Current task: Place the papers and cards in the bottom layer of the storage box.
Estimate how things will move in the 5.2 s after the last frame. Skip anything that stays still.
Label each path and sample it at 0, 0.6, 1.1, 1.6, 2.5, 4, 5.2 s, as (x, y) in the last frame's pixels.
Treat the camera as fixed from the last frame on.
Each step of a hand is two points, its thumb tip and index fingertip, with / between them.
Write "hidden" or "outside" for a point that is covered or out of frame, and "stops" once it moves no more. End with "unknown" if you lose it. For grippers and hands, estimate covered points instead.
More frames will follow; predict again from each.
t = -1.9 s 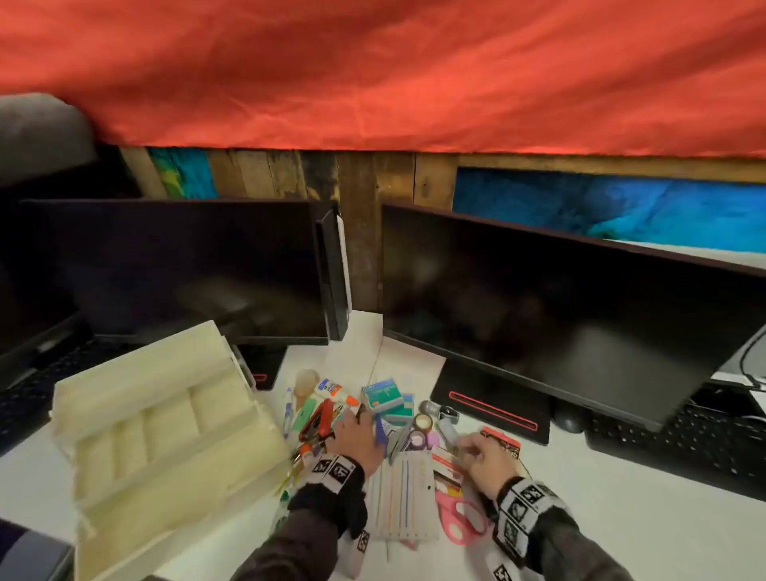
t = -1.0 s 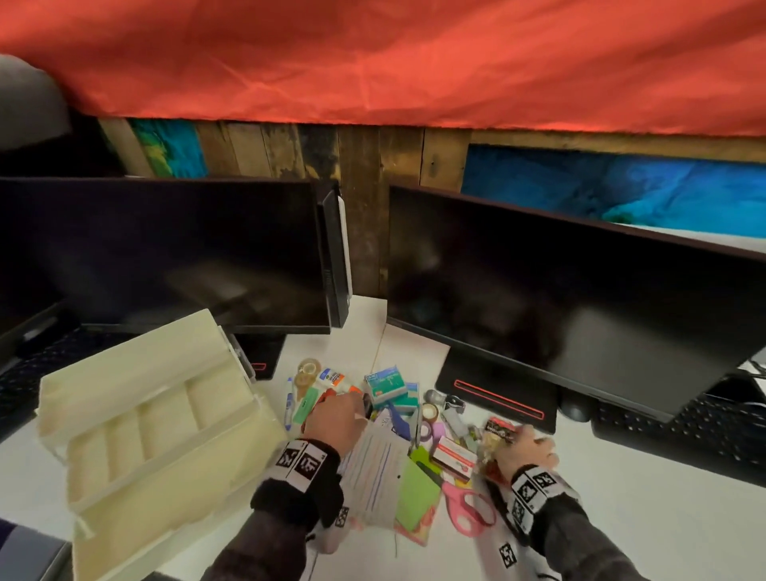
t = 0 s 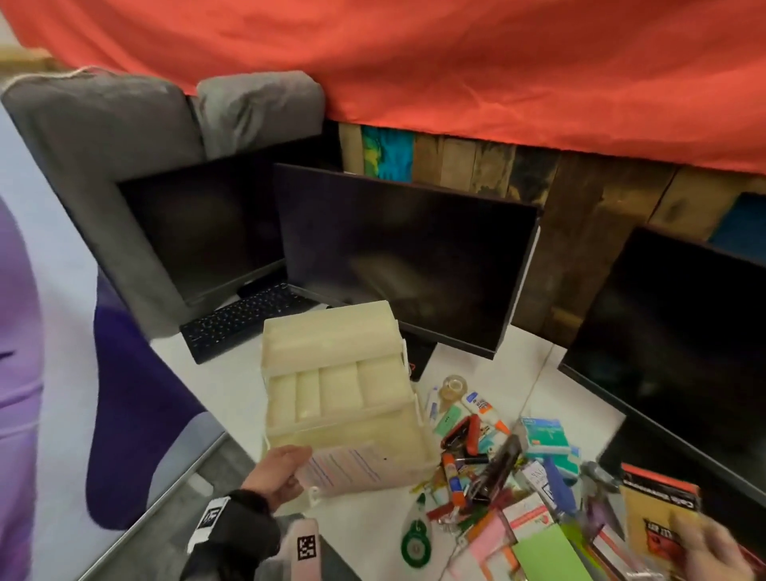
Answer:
pack of striped white label sheets: (349, 468) (339, 443) (309, 445) (335, 458) stops
pack of brown coin envelopes: (659, 517) (448, 463) (434, 459) (340, 445) (297, 461) stops
Artline stamp pad tin: hidden hidden hidden hidden (672, 564) outside outside
stack of green and pink sticky notes: (551, 557) (551, 557) (551, 557) (551, 557) (551, 557) (566, 577) outside
left hand: (308, 452)/(312, 463) (364, 449)/(371, 450) (365, 449)/(360, 449) (299, 444)/(298, 457) (347, 436)/(352, 446) outside/(539, 501) (550, 580)/(542, 534)
right hand: (670, 501)/(664, 508) (460, 476)/(469, 454) (453, 468)/(445, 460) (355, 449)/(350, 438) (414, 463)/(397, 463) outside outside

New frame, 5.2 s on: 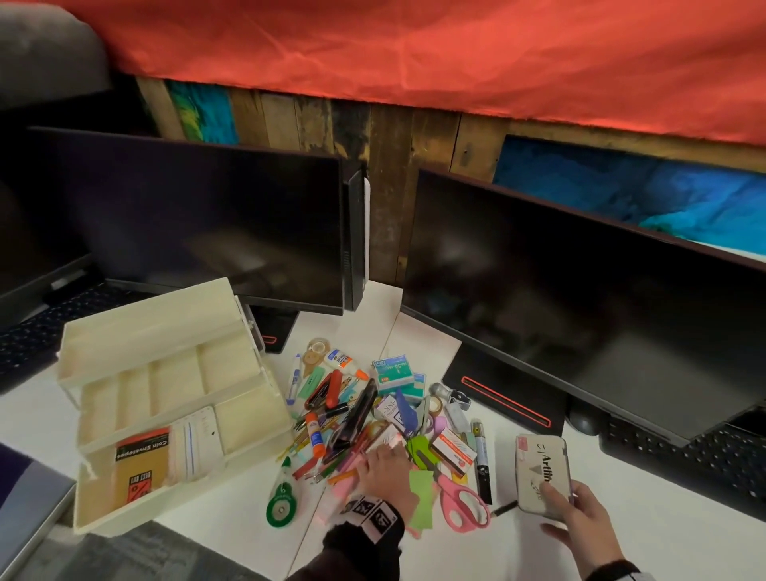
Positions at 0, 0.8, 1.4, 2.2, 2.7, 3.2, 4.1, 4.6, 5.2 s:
Artline stamp pad tin: (543, 474) (200, 443) (111, 467) hidden hidden hidden hidden hidden hidden
stack of green and pink sticky notes: (418, 497) (82, 453) (7, 517) (129, 449) (125, 457) (125, 453) (131, 451) (135, 449) (113, 457)
left hand: (402, 491)/(396, 455) (77, 445)/(74, 442) outside (120, 494)/(133, 465) (153, 468)/(152, 487) (153, 463)/(161, 467) (146, 457)/(158, 460) (149, 455)/(140, 476) (134, 465)/(132, 477)
right hand: (541, 489)/(543, 484) (231, 440)/(230, 439) (146, 459)/(146, 469) (143, 443)/(141, 444) (158, 446)/(155, 440) (167, 442)/(158, 437) (163, 434)/(167, 437) (171, 425)/(175, 433) (136, 443)/(128, 451)

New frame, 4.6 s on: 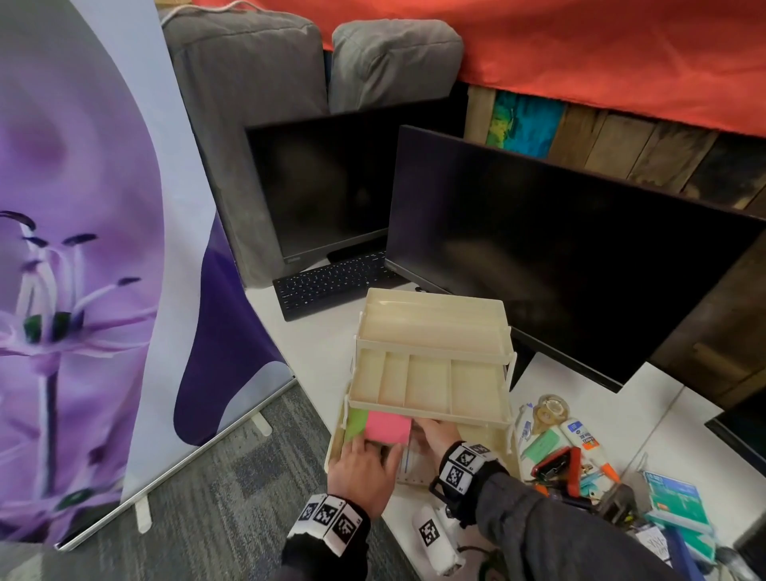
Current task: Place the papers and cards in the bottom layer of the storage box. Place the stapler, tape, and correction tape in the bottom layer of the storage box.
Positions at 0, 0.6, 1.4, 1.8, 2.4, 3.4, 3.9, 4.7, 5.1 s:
stack of green and pink sticky notes: (383, 428) (367, 425) stops
small lime green sticky note pad: outside outside outside outside outside (476, 462) (383, 419) (369, 416) (365, 414)
small white printed card pack: (652, 543) (652, 543) (652, 543) (652, 543) (652, 543) (658, 549) (623, 525) (409, 452) (367, 449)
left hand: (400, 445)/(378, 453) (384, 445)/(370, 449) (545, 528)/(545, 527) outside outside (462, 463)/(469, 452) (374, 421)/(382, 420) (363, 419)/(378, 410) (336, 423)/(350, 418)
right hand: (407, 417)/(410, 427) (383, 422)/(374, 424) outside/(575, 578) outside outside (672, 575)/(677, 534) (641, 538)/(653, 545) (424, 455)/(425, 445) (387, 438)/(381, 429)

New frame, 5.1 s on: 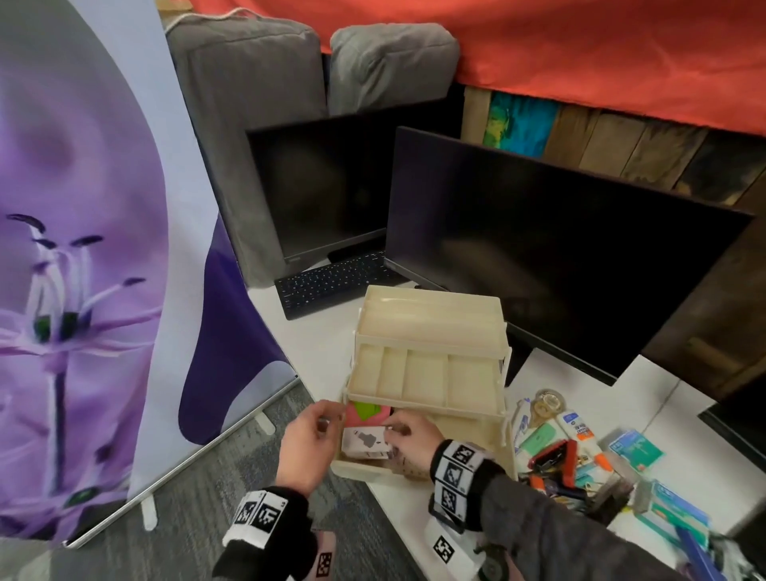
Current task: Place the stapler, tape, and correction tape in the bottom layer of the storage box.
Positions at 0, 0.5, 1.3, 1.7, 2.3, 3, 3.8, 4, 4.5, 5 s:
small white printed card pack: (366, 442) (372, 454) (358, 453) (351, 452) stops
large black stapler: (610, 497) (610, 497) (610, 497) (610, 497) (610, 497) (610, 497) (610, 497) (610, 497) (610, 497) (614, 515)
small grey stapler: (744, 569) (744, 569) (744, 569) (744, 569) (744, 569) (744, 569) outside outside outside outside
left hand: (336, 417)/(349, 411) (359, 439)/(378, 411) (372, 439)/(370, 445) (450, 454)/(448, 463) (637, 545)/(625, 544) outside outside outside outside (618, 554)/(624, 554)
right hand: (386, 431)/(380, 423) (370, 439)/(368, 431) (407, 439)/(403, 447) (540, 534)/(523, 522) outside outside outside outside outside outside

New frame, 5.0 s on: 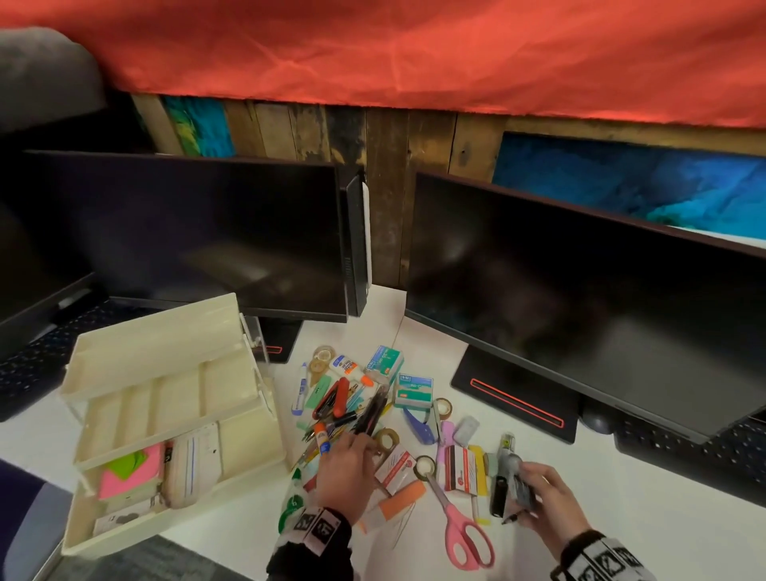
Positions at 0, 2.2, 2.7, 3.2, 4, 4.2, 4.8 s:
large black stapler: (370, 417) (246, 440) (249, 431) (236, 422) stops
small grey stapler: (518, 480) (415, 450) (377, 432) (294, 431) (98, 505) (103, 505) (121, 497)
left hand: (367, 445)/(375, 441) (213, 463)/(211, 472) (243, 429)/(237, 448) (200, 435)/(205, 449) (34, 515)/(50, 506) (40, 514)/(54, 505) (169, 439)/(180, 436)
right hand: (519, 474)/(519, 472) (404, 460)/(403, 437) (367, 432)/(368, 422) (286, 442)/(291, 419) (139, 485)/(100, 470) (141, 488)/(107, 474) (231, 495)/(209, 483)

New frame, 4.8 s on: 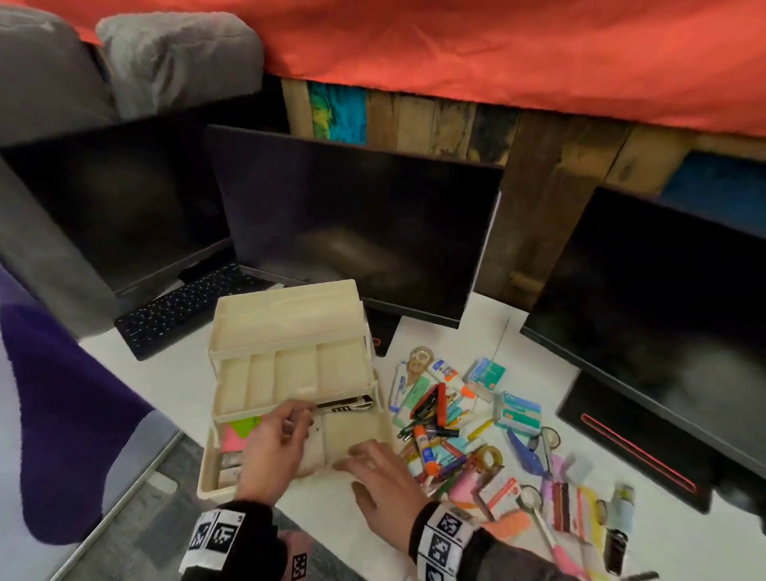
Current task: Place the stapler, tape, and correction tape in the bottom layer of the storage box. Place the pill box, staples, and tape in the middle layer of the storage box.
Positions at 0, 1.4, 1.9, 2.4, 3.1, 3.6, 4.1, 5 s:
teal staple box: (485, 375) (485, 375) (502, 377) (436, 388) (234, 397) (228, 403) (251, 405) (302, 362)
teal staple box: (518, 413) (525, 416) (525, 424) (525, 436) (299, 365) (288, 376) (293, 361) hidden
left hand: (307, 414)/(317, 413) (491, 426)/(491, 428) (503, 387)/(492, 346) (441, 378)/(441, 364) (238, 372)/(232, 380) (231, 378)/(227, 386) (260, 383)/(252, 385) (318, 354)/(275, 357)
right hand: (356, 482)/(334, 464) (526, 431)/(525, 393) unknown

